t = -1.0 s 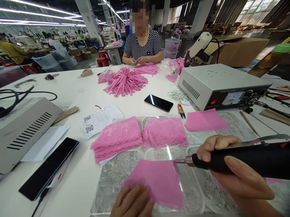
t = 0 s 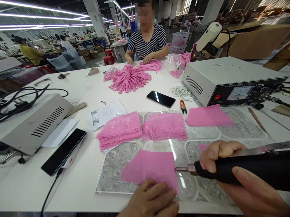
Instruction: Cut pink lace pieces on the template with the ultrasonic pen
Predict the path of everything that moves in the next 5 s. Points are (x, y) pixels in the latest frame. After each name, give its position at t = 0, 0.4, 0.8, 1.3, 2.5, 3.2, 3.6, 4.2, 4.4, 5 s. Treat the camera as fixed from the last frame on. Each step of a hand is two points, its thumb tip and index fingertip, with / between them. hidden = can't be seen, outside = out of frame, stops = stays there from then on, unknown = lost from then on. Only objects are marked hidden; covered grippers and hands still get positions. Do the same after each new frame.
black ultrasonic pen: (242, 168) (243, 169) (244, 176) (273, 174) (287, 134) (287, 134) (288, 142) outside outside outside
pink lace piece with mesh lining: (152, 170) (151, 170) (152, 170) (153, 169) (163, 160) stops
pink lace piece with mesh lining: (205, 148) (205, 148) (205, 148) (205, 148) (238, 160) (235, 160) (237, 162) (233, 162) (232, 159) (227, 157)
left hand: (175, 207)/(178, 205) (174, 209)/(178, 206) (175, 210)/(180, 206) (179, 207)/(179, 205) (234, 195)/(222, 172) (224, 185)/(224, 175) (229, 186)/(225, 185) (229, 189)/(225, 184) (231, 195)/(226, 188) (233, 194)/(228, 189)
right hand: (237, 166)/(225, 157) (239, 166)/(227, 159) (242, 176)/(229, 168) (271, 167)/(252, 160) (282, 128)/(269, 126) (270, 127)/(265, 128) (287, 134)/(277, 135) (282, 135)/(277, 137) outside outside

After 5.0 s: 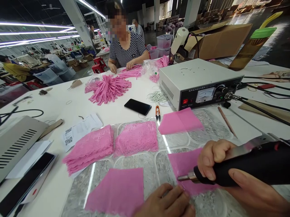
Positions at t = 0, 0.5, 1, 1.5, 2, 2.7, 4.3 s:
black ultrasonic pen: (242, 168) outside outside outside (280, 151) (270, 153) outside
pink lace piece with mesh lining: (191, 170) (202, 171) (202, 170) (204, 170) (204, 171) (201, 172) hidden
left hand: (194, 214)/(192, 207) (174, 189)/(175, 179) (178, 177)/(177, 165) (180, 178)/(177, 165) (178, 179)/(177, 166) (179, 181)/(177, 167) unknown
right hand: (229, 167)/(224, 165) outside (288, 142)/(282, 136) (280, 143)/(279, 139) (268, 144)/(264, 143) (243, 144)/(238, 140) outside

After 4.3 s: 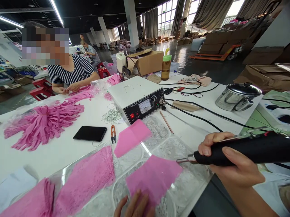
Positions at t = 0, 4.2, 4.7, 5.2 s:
right hand: (224, 147)/(218, 142) outside unknown

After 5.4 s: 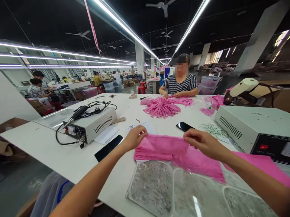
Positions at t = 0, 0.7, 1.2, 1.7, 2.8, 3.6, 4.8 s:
pink lace piece: hidden (196, 155) (199, 156) (201, 156) (188, 191) (192, 186) (192, 186)
pink lace piece: hidden hidden hidden hidden (197, 154) (198, 155) (268, 204)
left hand: (146, 135)/(146, 138) (181, 171)/(179, 167) (183, 166)/(184, 167) (184, 161)/(184, 164) (169, 173)/(169, 176) (177, 162)/(179, 166) (241, 187)/(245, 191)
right hand: (182, 137)/(186, 143) (210, 168)/(210, 169) (211, 163)/(213, 171) (211, 163)/(215, 172) (192, 171)/(186, 172) (186, 163)/(187, 164) outside

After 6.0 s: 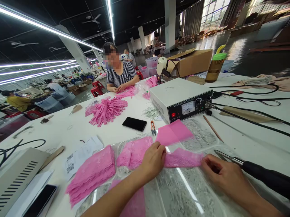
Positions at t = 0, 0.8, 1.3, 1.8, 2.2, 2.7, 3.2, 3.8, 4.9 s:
pink lace piece: (130, 202) (128, 204) (137, 197) stops
pink lace piece: (182, 159) (184, 174) (186, 185) stops
pink mesh piece: hidden (169, 137) (169, 137) (172, 131) (173, 130) (174, 129) (174, 129) (175, 128) (167, 155)
left hand: (163, 152)/(165, 156) outside/(136, 200) (132, 176)/(137, 172) (164, 150)/(162, 142) (165, 148)/(162, 141) (164, 144)/(162, 141) (161, 139)/(162, 143) (160, 139)/(161, 142) (161, 143)/(159, 146)

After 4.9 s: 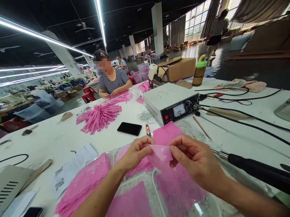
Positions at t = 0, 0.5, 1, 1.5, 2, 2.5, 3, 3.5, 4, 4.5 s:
pink mesh piece: (162, 157) (181, 189) (187, 188) (187, 188) (189, 185) (183, 185) stops
pink mesh piece: (168, 133) (168, 133) (168, 133) (168, 133) (168, 133) (168, 133) (167, 135) (162, 136) (117, 213) outside
left hand: (157, 146)/(155, 149) (179, 165)/(183, 164) (183, 167)/(182, 162) (183, 168)/(181, 164) (182, 169)/(183, 166) (155, 150)/(156, 147) (158, 145)/(157, 141) (151, 137)/(151, 138) (103, 215)/outside outside
right hand: (169, 147)/(169, 154) (200, 178)/(206, 188) (214, 183)/(218, 188) (216, 174)/(219, 177) (219, 173)/(219, 179) (182, 152)/(179, 156) (169, 146)/(168, 149) (161, 138)/(162, 138) (149, 202)/(140, 212) (155, 208)/outside

